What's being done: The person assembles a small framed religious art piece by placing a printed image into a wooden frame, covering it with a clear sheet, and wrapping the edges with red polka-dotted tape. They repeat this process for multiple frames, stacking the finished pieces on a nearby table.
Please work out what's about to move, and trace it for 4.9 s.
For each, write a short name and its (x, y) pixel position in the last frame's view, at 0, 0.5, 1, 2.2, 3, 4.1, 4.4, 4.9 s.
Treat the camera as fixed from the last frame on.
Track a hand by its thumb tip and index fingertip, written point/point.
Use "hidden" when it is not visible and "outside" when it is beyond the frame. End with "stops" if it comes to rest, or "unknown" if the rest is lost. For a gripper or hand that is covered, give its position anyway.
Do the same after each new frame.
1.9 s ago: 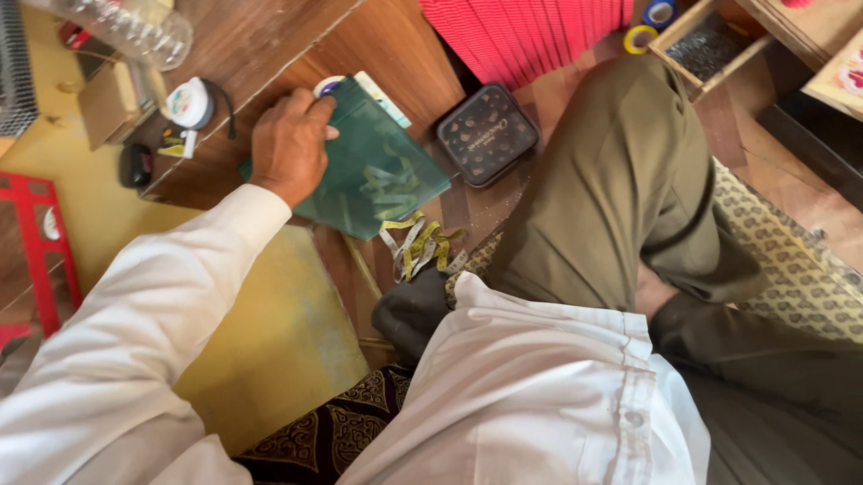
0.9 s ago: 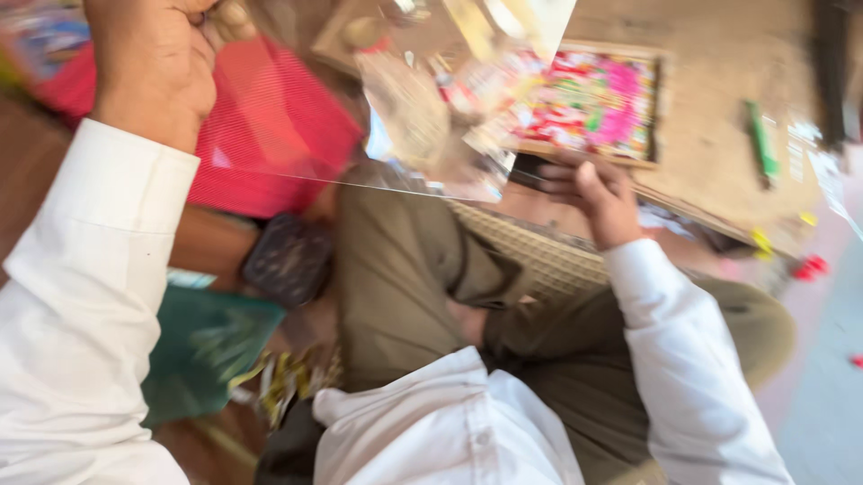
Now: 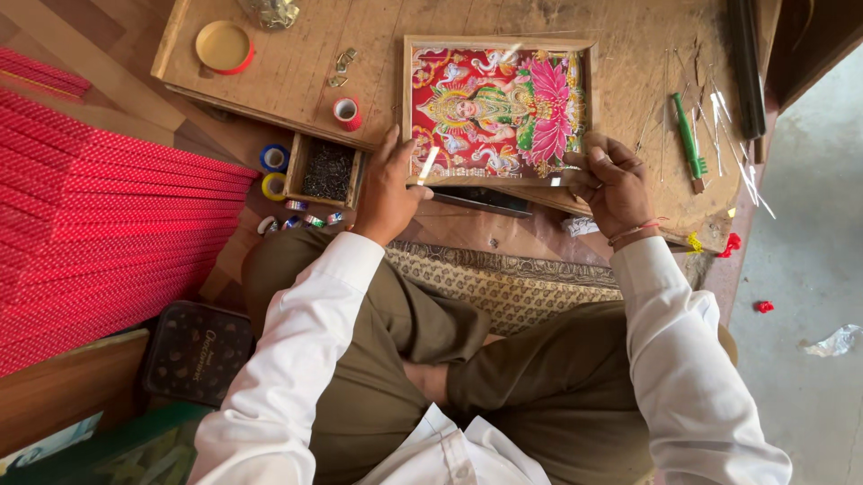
wooden frame with goddess picture: (499, 110) (504, 117) (498, 120) (497, 135) (507, 142) (501, 142) (497, 138) (495, 136)
clear sheet: (496, 113) (501, 120) (495, 122) (497, 135) (507, 143) (501, 142) (497, 138) (495, 136)
left hand: (429, 195)/(412, 138) (435, 199)/(425, 150) (431, 200)/(417, 154) (435, 202)/(409, 146) (400, 140)/(418, 77) (404, 141)/(419, 71) (403, 121)/(417, 59) (415, 210)/(416, 172)
right hand: (597, 152)/(589, 142) (570, 196)/(592, 161) (569, 194)/(589, 165) (572, 197)/(602, 162) (386, 181)/(418, 105) (461, 215)/(518, 160) (568, 204)/(616, 161) (577, 198)/(585, 170)

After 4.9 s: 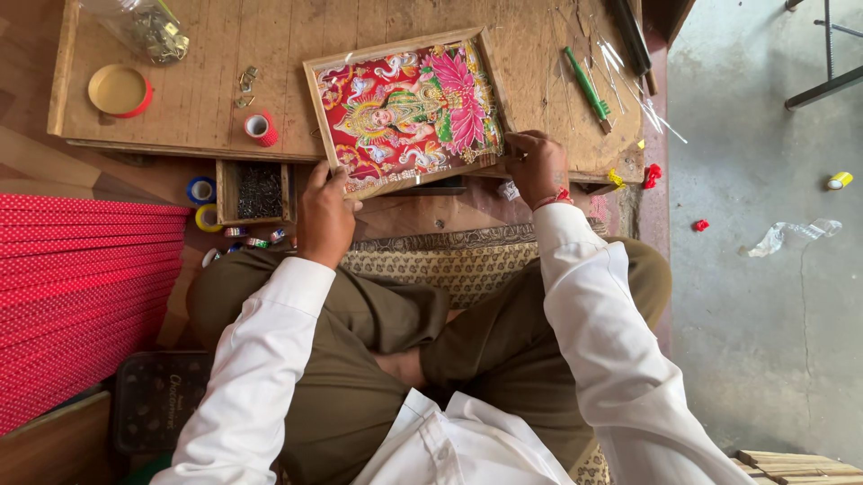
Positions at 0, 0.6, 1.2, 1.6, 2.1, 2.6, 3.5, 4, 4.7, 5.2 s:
red polka-dotted tape roll: (260, 129) (260, 129) (261, 128) (335, 149) (408, 214) (424, 217) (325, 224) stops
left hand: (356, 202)/(348, 166) (361, 200)/(342, 167) (290, 145)/(263, 122) (329, 162)/(318, 148) (405, 223)/(404, 211) (427, 233)/(410, 228) (353, 214)/(343, 211) stops
right hand: (507, 161)/(507, 133) (511, 158)/(510, 132) (505, 154)/(520, 119) (437, 201)/(440, 172) (426, 210)/(422, 204) (451, 197)/(455, 200) (530, 157)/(532, 164) (532, 156)/(534, 166) stops

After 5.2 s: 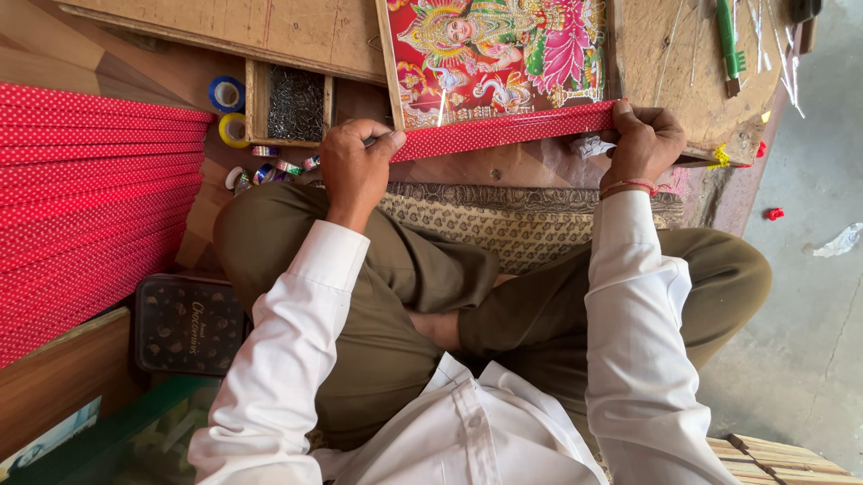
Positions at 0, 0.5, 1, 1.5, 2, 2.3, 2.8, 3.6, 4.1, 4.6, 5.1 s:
wooden frame with goddess picture: (496, 38) (496, 38) (496, 38) (496, 38) (496, 38) (498, 37) (498, 34) (504, 31) (517, 29) (585, 62) (526, 114)
red polka-dotted tape roll: (375, 143) (379, 149) (367, 163) (364, 184) (374, 179) hidden hidden hidden (706, 379) stops
left hand: (402, 134)/(389, 137) (404, 131)/(389, 126) (409, 126)/(403, 114) (412, 125)/(413, 118) (412, 127)/(407, 116) (412, 133)/(409, 94) (437, 145)/(428, 93) (440, 141)/(427, 87) (422, 85)/(414, 74) (491, 129)/(485, 113) (442, 43)/outside
right hand: (624, 99)/(627, 114) (623, 100)/(634, 107) (629, 93)/(636, 86) (415, 185)/(426, 117) (546, 128)/(621, 82) (583, 103)/(613, 82) (586, 117)/(608, 61) (597, 105)/(602, 56) (621, 86)/(643, 21) (579, 78)/(576, 72) (604, 109)/(605, 70)

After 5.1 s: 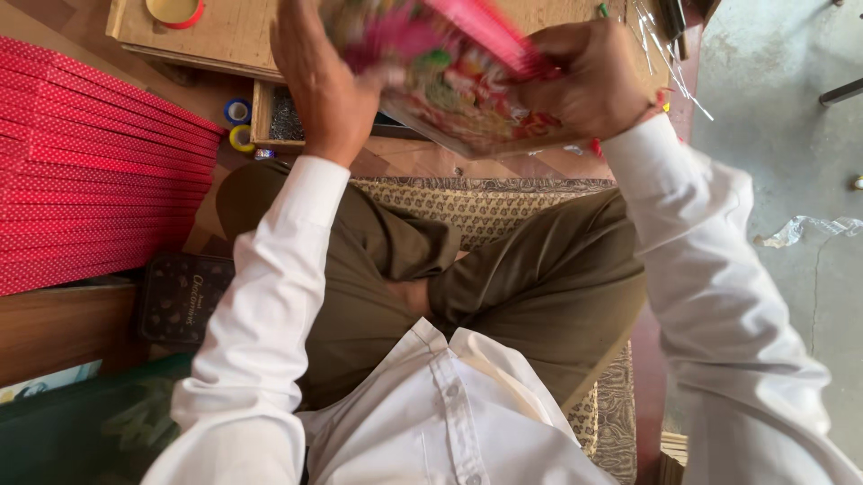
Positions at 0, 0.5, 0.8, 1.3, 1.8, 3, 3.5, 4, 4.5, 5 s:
wooden frame with goddess picture: (445, 74) (449, 143) (443, 146) (438, 145) (431, 137) (462, 137) (432, 144) (434, 140) (447, 141) (439, 133)
left hand: (401, 62)/outside (397, 151)/(370, 132) (372, 129)/(362, 122) (367, 120)/(365, 124) (366, 102)/(362, 116) (441, 142)/(450, 103) (551, 135)/(545, 115) (549, 124)/(545, 120) (375, 133)/(367, 117) (362, 131)/(352, 92)
right hand: (521, 96)/(518, 69) (488, 140)/(470, 116) (474, 144)/(466, 118) (460, 121)/(469, 118) (438, 132)/(435, 114) (566, 106)/(586, 90) (573, 113)/(561, 115) (562, 108)/(561, 110) (562, 107)/(577, 102) (472, 130)/(480, 110)

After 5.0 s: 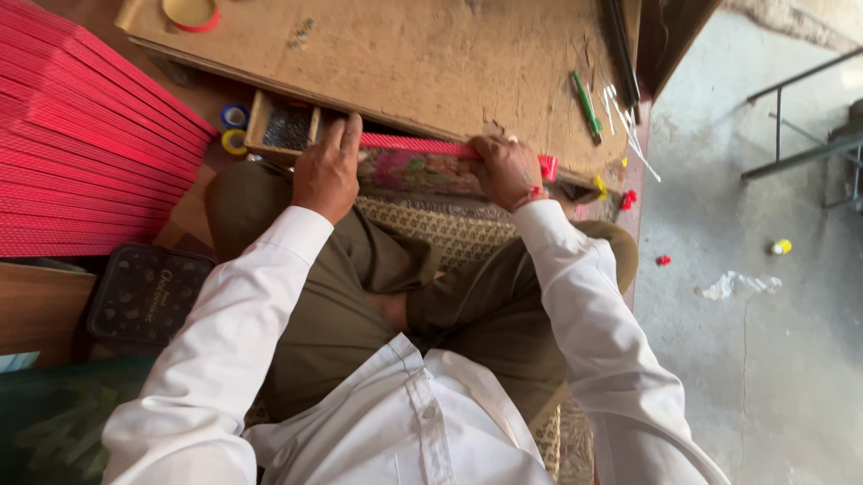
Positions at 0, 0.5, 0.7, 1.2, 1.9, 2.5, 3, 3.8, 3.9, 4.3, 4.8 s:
wooden frame with goddess picture: (429, 162) (445, 59) (446, 84) (439, 89) (437, 103) (437, 91) (432, 99) (428, 112) stops
red polka-dotted tape roll: (546, 168) (546, 168) (546, 168) (546, 168) (527, 177) (483, 176) (466, 177) (357, 138) (354, 138) (339, 136) (336, 132)
left hand: (359, 150)/(355, 114) (379, 128)/(381, 133) (379, 142)/(384, 153) (381, 133)/(385, 139) (456, 233)/(461, 200) (467, 220)/(464, 204) (453, 224)/(451, 216) (357, 176)/(342, 159) (357, 176)/(347, 163) (359, 169)/(349, 161) (356, 166)/(347, 164)
right hand: (460, 163)/(468, 146) (520, 82)/(511, 89) (506, 114)/(494, 124) (484, 161)/(475, 162) (473, 172)/(460, 178) (480, 162)/(467, 170) (478, 163)/(466, 171) (495, 178)/(489, 177) (489, 193)/(492, 178) (478, 196)/(482, 189) (479, 196)/(483, 193)

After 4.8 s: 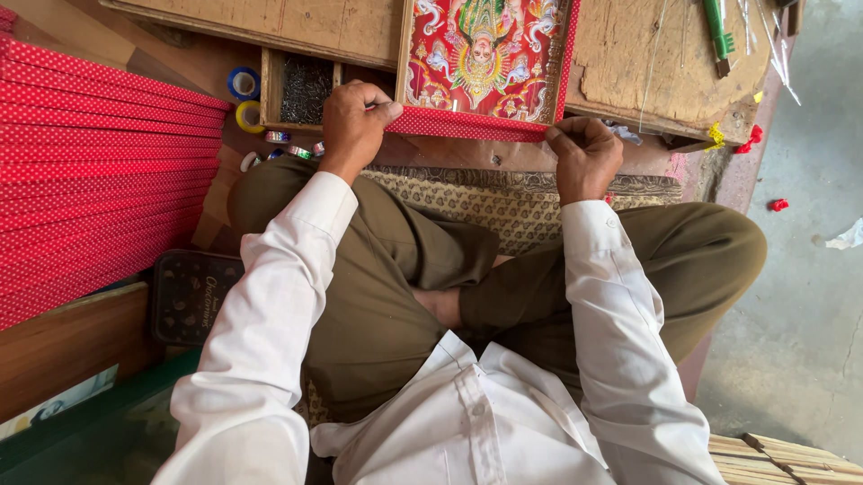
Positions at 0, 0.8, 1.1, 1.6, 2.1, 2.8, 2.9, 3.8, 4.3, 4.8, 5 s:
wooden frame with goddess picture: (485, 47) (485, 47) (485, 47) (485, 47) (496, 19) (549, 62) (523, 64) (524, 149) (530, 153) (525, 142) (516, 128)
red polka-dotted tape roll: (374, 112) (376, 112) (385, 112) (384, 127) (398, 150) (776, 414) stops
left hand: (401, 105)/(389, 104) (401, 104)/(388, 108) (404, 107)/(391, 108) (419, 117)/(412, 120) (433, 127)/(431, 132) (433, 92)/(418, 80) (447, 103)/(436, 110) (513, 99)/(521, 87) (524, 87)/(506, 94) (525, 84)/(505, 84) (525, 75)/(503, 82)
right hand: (552, 130)/(557, 127) (550, 129)/(555, 126) (557, 123)/(566, 109) (499, 105)/(526, 115) (452, 109)/(460, 97) (610, 182)/(613, 143) (611, 172)/(617, 143) (576, 124)/(555, 107) (584, 132)/(591, 116) (597, 94)/(607, 83) (555, 143)/(560, 114)

